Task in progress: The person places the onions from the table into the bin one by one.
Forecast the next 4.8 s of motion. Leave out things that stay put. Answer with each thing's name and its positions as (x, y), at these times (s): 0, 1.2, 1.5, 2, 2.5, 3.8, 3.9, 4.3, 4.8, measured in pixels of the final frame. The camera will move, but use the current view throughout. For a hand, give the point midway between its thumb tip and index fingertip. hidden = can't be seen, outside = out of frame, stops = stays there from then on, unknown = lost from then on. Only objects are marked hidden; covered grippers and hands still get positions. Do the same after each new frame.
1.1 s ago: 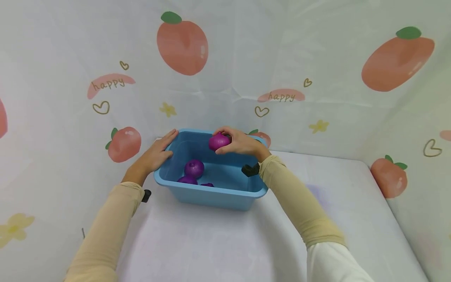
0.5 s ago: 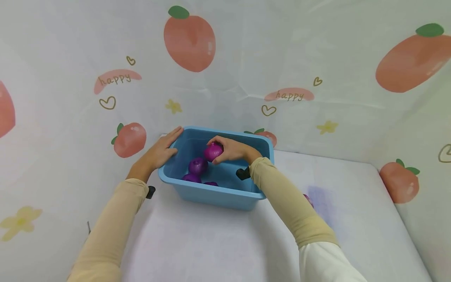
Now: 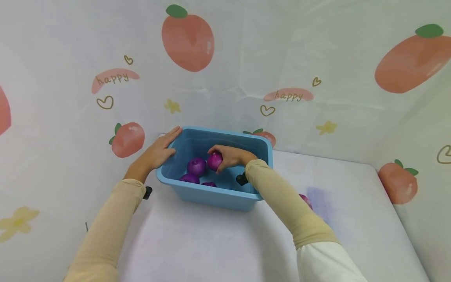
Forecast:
purple onion: (214, 161) (220, 170) stops
purple onion: (305, 202) (305, 202) (305, 202) (305, 202) (305, 202) (301, 204) (301, 202) (295, 191) (295, 170)
right hand: (210, 164) (211, 165) (207, 158) (231, 140) (290, 159) (293, 205) (293, 203) (290, 190) (289, 170)

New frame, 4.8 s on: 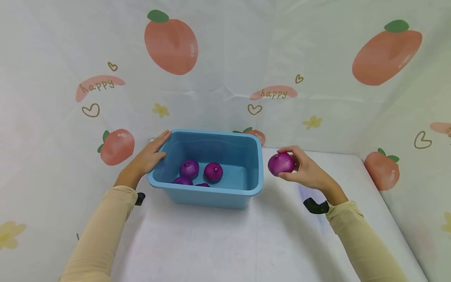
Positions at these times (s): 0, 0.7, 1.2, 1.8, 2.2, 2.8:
purple onion: (281, 164) (217, 145) (197, 146) (196, 154) (197, 165) (197, 174)
right hand: (278, 166) (215, 142) (195, 142) (193, 154) (194, 165) (195, 166)

